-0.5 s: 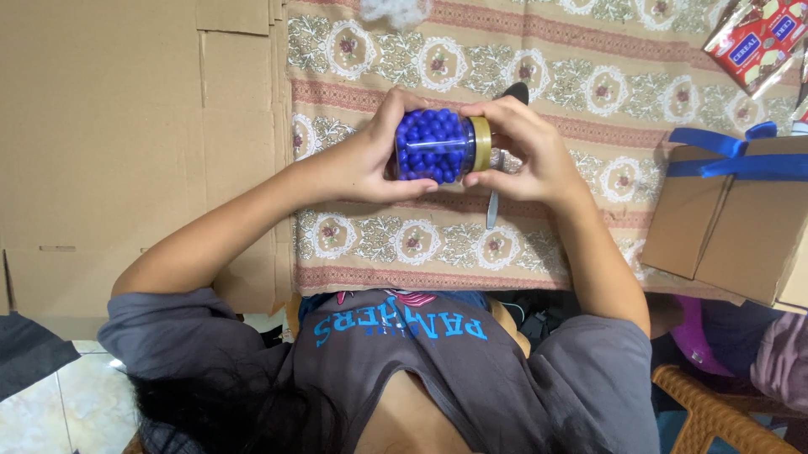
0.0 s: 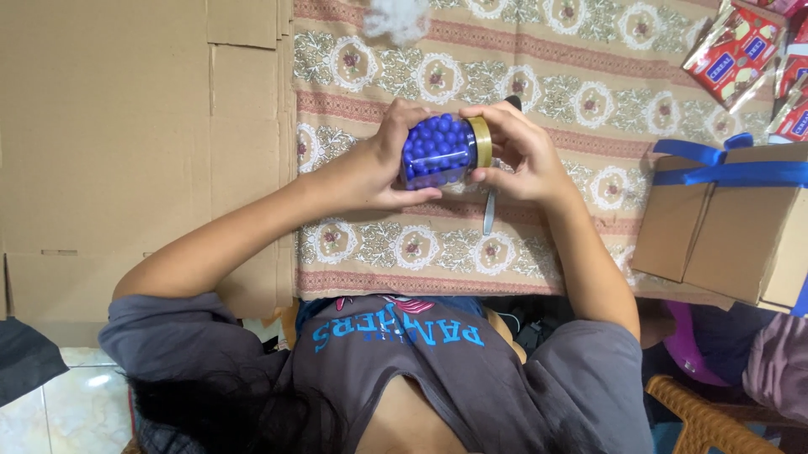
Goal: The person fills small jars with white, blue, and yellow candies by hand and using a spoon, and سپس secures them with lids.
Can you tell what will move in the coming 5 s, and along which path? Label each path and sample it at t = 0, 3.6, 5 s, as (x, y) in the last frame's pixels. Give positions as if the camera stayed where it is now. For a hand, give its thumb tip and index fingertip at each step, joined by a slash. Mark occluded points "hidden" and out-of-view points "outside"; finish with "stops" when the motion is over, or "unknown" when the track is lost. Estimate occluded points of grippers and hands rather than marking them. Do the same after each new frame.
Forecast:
jar of blue candies with gold lid: (444, 149) outside outside
small clear open jar: hidden (391, 120) (389, 162)
left hand: (439, 198)/(431, 122) (381, 174)/(400, 68) (433, 139)/(439, 43)

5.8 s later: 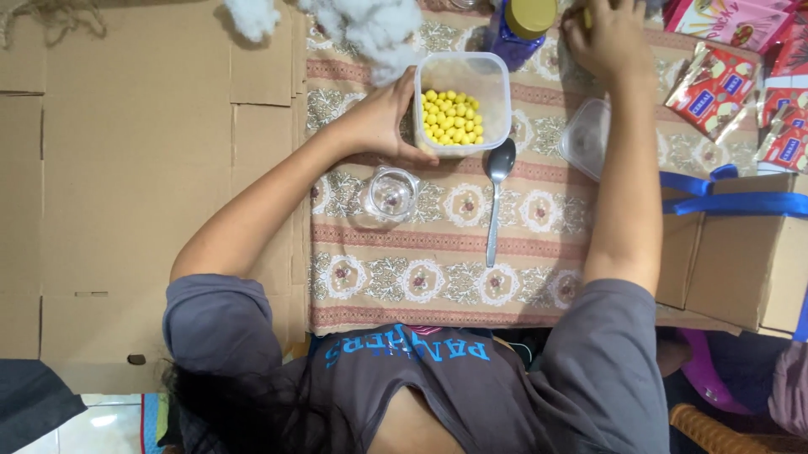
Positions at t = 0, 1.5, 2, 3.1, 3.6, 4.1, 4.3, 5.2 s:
square plastic tub of yellow candies: (461, 103) (451, 114) (450, 122) (400, 104) (400, 106) (391, 112) stops
metal spoon: (496, 198) (513, 195) (493, 154) (464, 137) (458, 189) (462, 196) (492, 170) (428, 109)
loose gold jar lid: (585, 18) (575, 65) stops
left hand: (434, 170)/(431, 73) (411, 166)/(430, 84) (421, 157)/(426, 67) (381, 167)/(369, 68) (380, 168)/(368, 71) (333, 159)/(315, 70) (303, 248)/(309, 227) (378, 223)/(381, 167)
right hand: (569, 24)/(578, 6) (517, 247)/(488, 233) (513, 184)/(536, 193) (529, 145)/(506, 154) (530, 210)/(501, 209) (534, 259)/(508, 243) (575, 229)/(545, 222) (452, 118)/(454, 106)

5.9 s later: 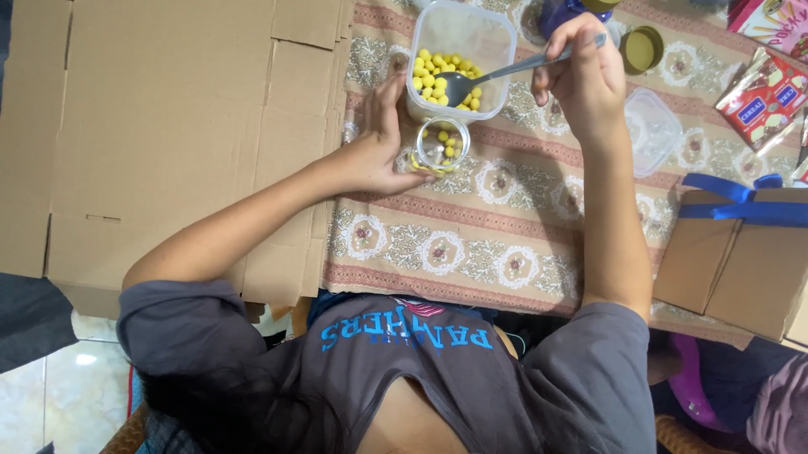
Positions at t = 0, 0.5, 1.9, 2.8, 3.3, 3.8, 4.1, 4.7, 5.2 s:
metal spoon: (511, 68) (544, 73) (514, 67) (498, 146) (497, 81) (522, 57) (551, 67) (531, 130) (486, 49)
right hand: (585, 31)/(554, 52) (678, 27)/(621, 49) (600, 30)/(566, 48) (526, 187)/(525, 160) (560, 59)/(534, 67) (631, 21)/(588, 31) (680, 26)/(622, 37) (581, 153)/(569, 123) (552, 49)/(524, 51)

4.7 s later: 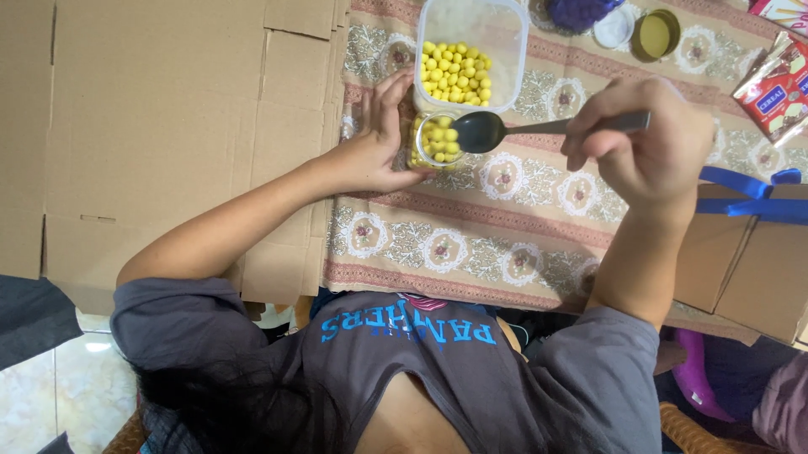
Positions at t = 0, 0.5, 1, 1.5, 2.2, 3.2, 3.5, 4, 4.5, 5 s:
metal spoon: (540, 127) (493, 36) (524, 53) (559, 49) (573, 79) (553, 41) (571, 76) (560, 116) (497, 56) (508, 65)
right hand: (595, 153)/(582, 119) (564, 37)/(533, 38) (620, 7)/(582, 20) (697, 4)/(644, 10) (689, 107)/(651, 88) (674, 5)/outside (714, 19)/(659, 35) (646, 103)/(619, 94) (566, 47)/(535, 46) (597, 24)/(560, 37)

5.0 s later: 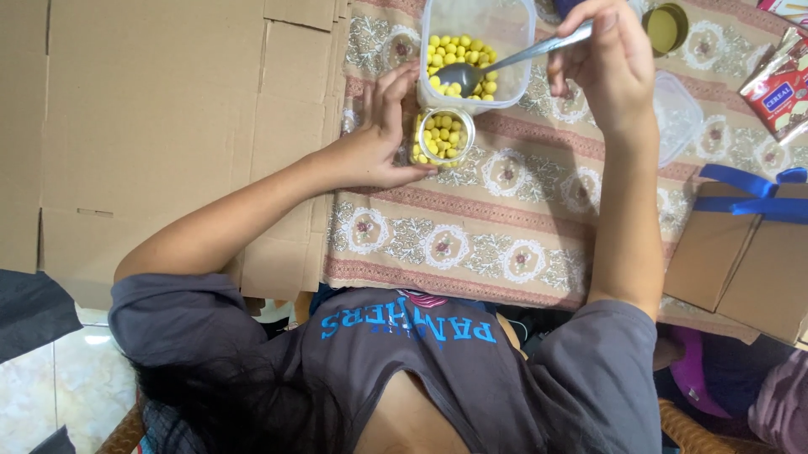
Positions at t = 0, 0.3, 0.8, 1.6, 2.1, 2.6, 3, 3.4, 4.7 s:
metal spoon: (510, 59) (538, 37) (580, 71) (499, 36) (518, 58) (560, 43) (575, 102) (589, 110) (550, 36)
right hand: (602, 17)/(564, 30) outside/(610, 8) (730, 18)/(670, 31) (556, 52)/(534, 50) (617, 17)/(578, 28) outside/(652, 15) (690, 68)/(644, 68) (700, 111)/(655, 93) outside

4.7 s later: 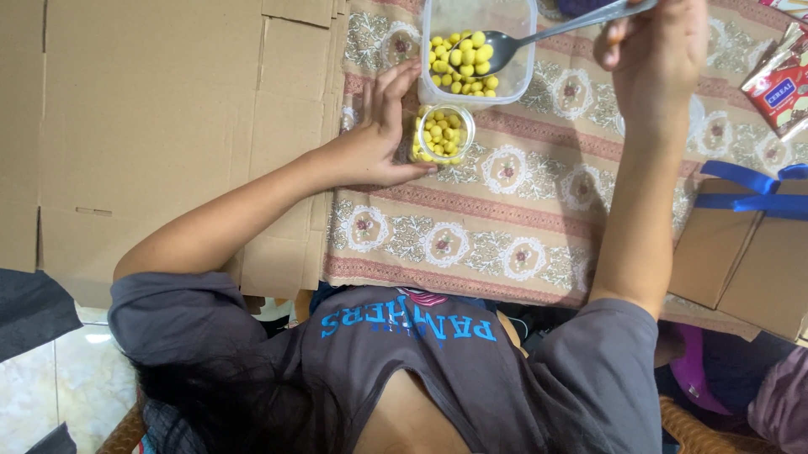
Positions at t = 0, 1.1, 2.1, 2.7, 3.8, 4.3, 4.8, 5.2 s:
metal spoon: (549, 32) (548, 38) (559, 37) (535, 115) (520, 51) (560, 36) (568, 99) (575, 71)
right hand: outside (640, 67)/(599, 49) outside/(651, 0) (631, 130)/(595, 96) (620, 2)/(583, 18) outside/(649, 3) (683, 74)/(641, 67) (696, 134)/(649, 98)

